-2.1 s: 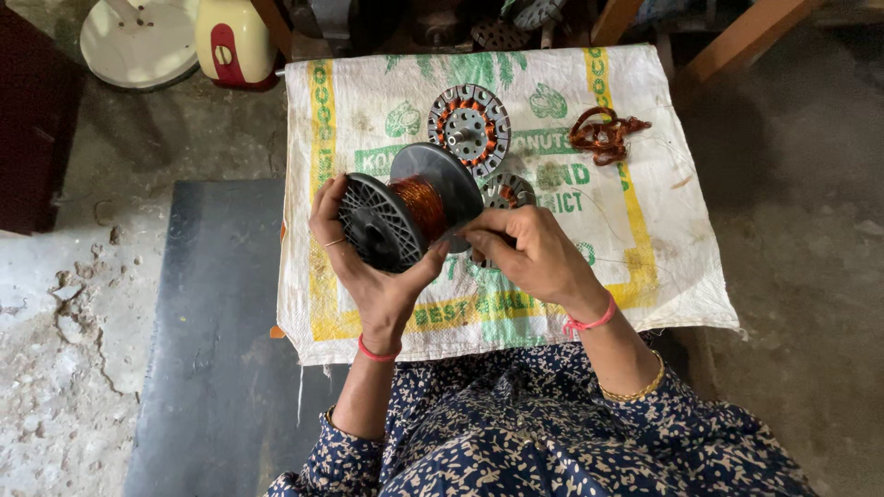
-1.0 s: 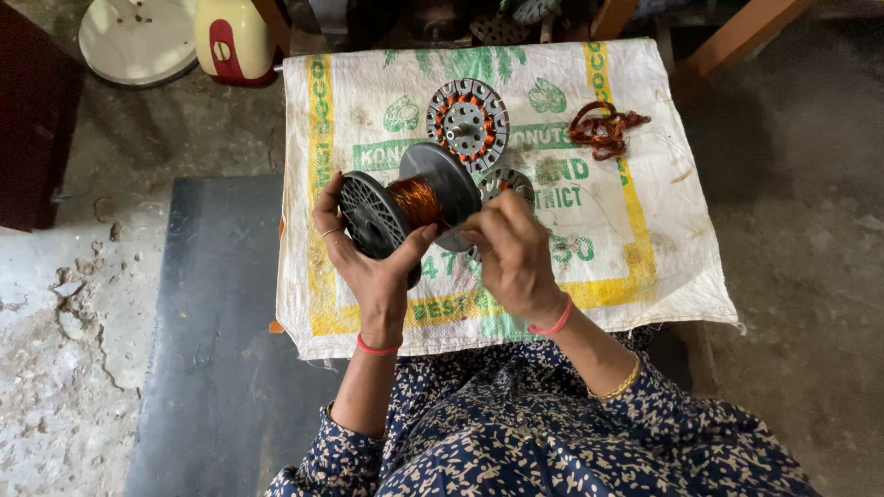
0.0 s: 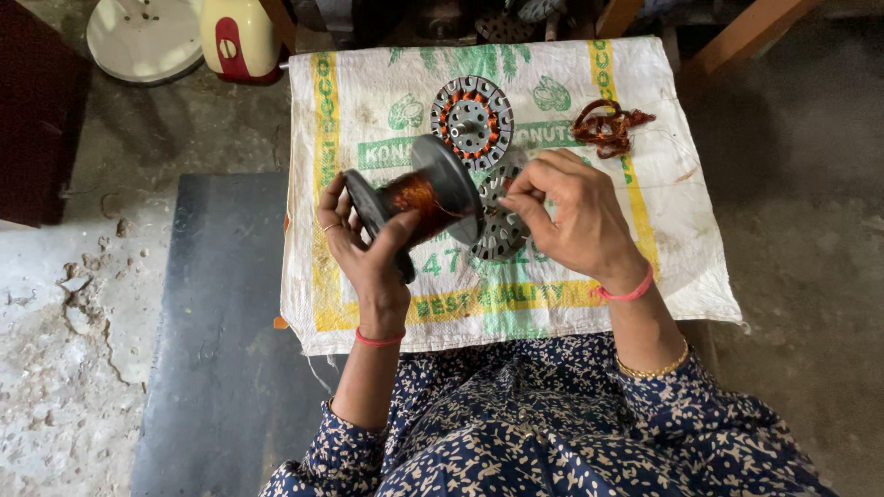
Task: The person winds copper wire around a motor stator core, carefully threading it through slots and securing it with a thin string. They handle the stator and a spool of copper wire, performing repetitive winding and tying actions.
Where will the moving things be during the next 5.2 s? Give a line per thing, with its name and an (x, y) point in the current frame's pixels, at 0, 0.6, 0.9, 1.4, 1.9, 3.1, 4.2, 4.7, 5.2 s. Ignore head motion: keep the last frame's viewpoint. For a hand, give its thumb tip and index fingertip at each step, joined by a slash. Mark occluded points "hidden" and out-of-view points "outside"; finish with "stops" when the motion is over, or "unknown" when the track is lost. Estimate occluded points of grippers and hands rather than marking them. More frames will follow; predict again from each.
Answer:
black spool of copper wire: (414, 206) (415, 227) (360, 200) (379, 205) (389, 206) (386, 256) (398, 190) (420, 270) (335, 199)
left hand: (404, 223)/(344, 179) (380, 239)/(359, 174) (383, 213)/(293, 179) (340, 214)/(312, 197) (306, 228)/(342, 192) (365, 272)/(336, 176) (296, 215)/(344, 176) (321, 257)/(408, 186) (288, 213)/(270, 191)
right hand: (506, 201)/(523, 199) (604, 138)/(608, 152) (731, 112)/(732, 131) (552, 212)/(571, 145) (458, 261)/(462, 199) (836, 105)/(791, 132) (428, 293)/(420, 202) (525, 211)/(493, 165) (823, 113)/(735, 161)

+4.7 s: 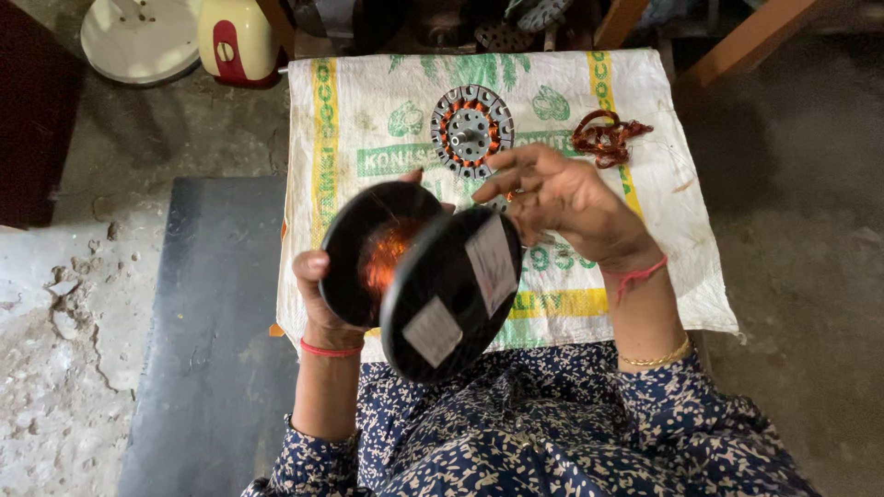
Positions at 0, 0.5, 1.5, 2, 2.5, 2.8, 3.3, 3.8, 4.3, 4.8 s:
black spool of copper wire: (421, 276) (335, 203) (320, 209) stops
left hand: (321, 261)/(409, 191) (287, 216)/(270, 192) (357, 245)/(372, 163) (479, 261)/(490, 216) (484, 269)/(487, 245) (506, 251)/(504, 252) (490, 257)/(502, 230) (500, 228)/(519, 190) (491, 240)/(512, 193) (499, 255)/(505, 220)
right hand: (527, 218)/(495, 171) (824, 127)/(736, 172) (668, 251)/(693, 216) unknown

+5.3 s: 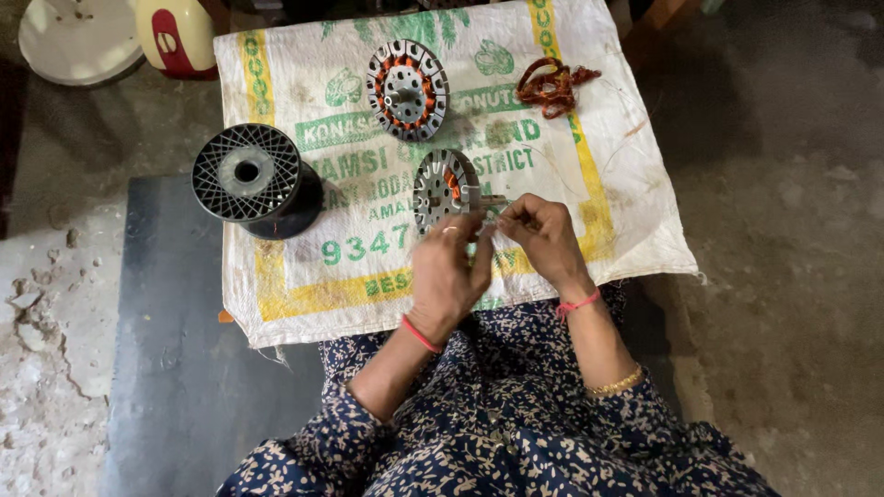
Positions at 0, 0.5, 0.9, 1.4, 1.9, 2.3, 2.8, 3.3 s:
left hand: (485, 224)/(481, 215) (501, 244)/(494, 243) (493, 254)/(511, 237) (447, 187)/(438, 193) (435, 173)/(432, 182) (437, 179)/(431, 192) (409, 198)/(403, 209) (428, 211)/(426, 220)
right hand: (499, 224)/(503, 224) (510, 286)/(506, 283) (500, 242)/(487, 227) (491, 187)/(491, 188) (484, 174)/(485, 184) (484, 172)/(487, 183) (486, 177)/(483, 187) (463, 197)/(476, 176)

